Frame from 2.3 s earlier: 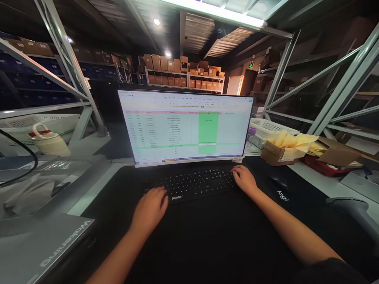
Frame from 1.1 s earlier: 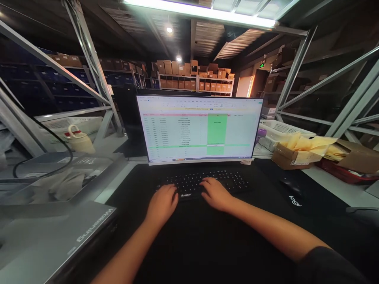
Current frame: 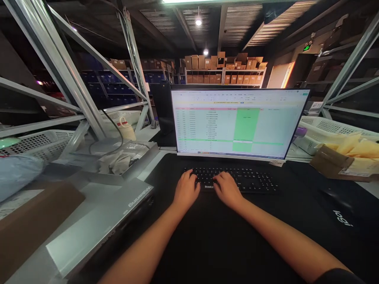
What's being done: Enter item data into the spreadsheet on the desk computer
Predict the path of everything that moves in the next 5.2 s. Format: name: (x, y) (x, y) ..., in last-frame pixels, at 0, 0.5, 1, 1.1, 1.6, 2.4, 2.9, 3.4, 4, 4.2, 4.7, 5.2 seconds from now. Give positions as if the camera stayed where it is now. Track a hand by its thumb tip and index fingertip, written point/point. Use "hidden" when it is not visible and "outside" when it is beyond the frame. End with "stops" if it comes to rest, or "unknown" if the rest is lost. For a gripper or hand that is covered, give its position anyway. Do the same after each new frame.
left hand: (197, 182)/(197, 179) (197, 182)/(193, 174) (206, 186)/(202, 175) (204, 185)/(200, 175) (203, 184)/(201, 175) (205, 188)/(201, 176) (205, 188)/(200, 176) (204, 184)/(198, 172) (203, 184)/(197, 174) (203, 185)/(198, 175) (187, 182)/(196, 180) (194, 181)/(202, 183)

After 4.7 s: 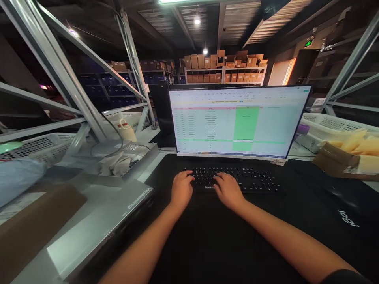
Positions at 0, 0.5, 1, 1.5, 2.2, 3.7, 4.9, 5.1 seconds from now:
left hand: (186, 182)/(196, 180) (193, 182)/(201, 183) (195, 183)/(202, 184) (194, 184)/(201, 185) (190, 184)/(197, 175) (201, 184)/(202, 180) stops
right hand: (216, 184)/(213, 178) (216, 184)/(214, 178) (233, 178)/(224, 172) (231, 178)/(223, 172) (215, 186)/(213, 173) (215, 185)/(210, 180) stops

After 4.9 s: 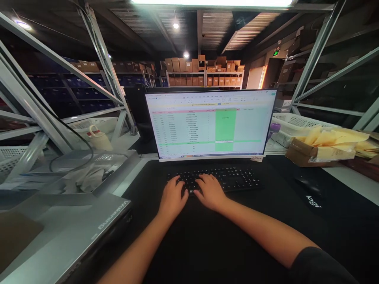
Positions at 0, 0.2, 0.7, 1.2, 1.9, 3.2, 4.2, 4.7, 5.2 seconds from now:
left hand: (185, 189)/(185, 184) (186, 190)/(187, 184) (188, 191)/(189, 184) (189, 192)/(190, 186) (189, 192)/(190, 185) (189, 192)/(188, 191) stops

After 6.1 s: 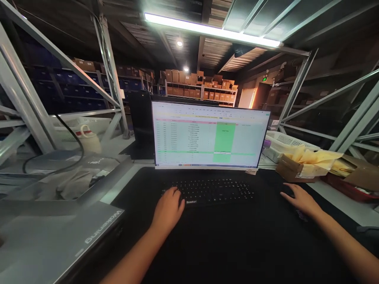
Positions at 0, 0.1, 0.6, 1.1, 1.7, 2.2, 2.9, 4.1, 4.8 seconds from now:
black computer mouse: (292, 193) (295, 197) (298, 200) (298, 200) (298, 200) (296, 195) (298, 199) stops
right hand: (280, 191)/(282, 183) (285, 198)/(285, 188) (290, 200)/(288, 192) (290, 199)/(288, 192) (291, 199)/(288, 192) (286, 195)/(287, 185) (213, 190)/(213, 181) (192, 195)/(192, 188) (195, 195)/(193, 189)

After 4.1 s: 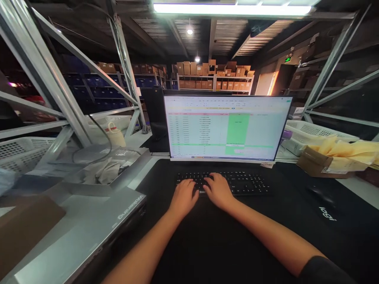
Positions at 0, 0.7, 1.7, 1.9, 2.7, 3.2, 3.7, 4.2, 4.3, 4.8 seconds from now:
left hand: (197, 190)/(197, 184) (196, 189)/(195, 181) (196, 188)/(194, 180) (196, 187)/(193, 179) (193, 185)/(184, 176) (198, 185)/(191, 177) (198, 189)/(194, 180) stops
right hand: (205, 185)/(205, 179) (208, 186)/(206, 179) (225, 176)/(228, 178) (224, 177)/(228, 176) (223, 179)/(226, 178) (219, 179)/(220, 177) (210, 189)/(208, 183) stops

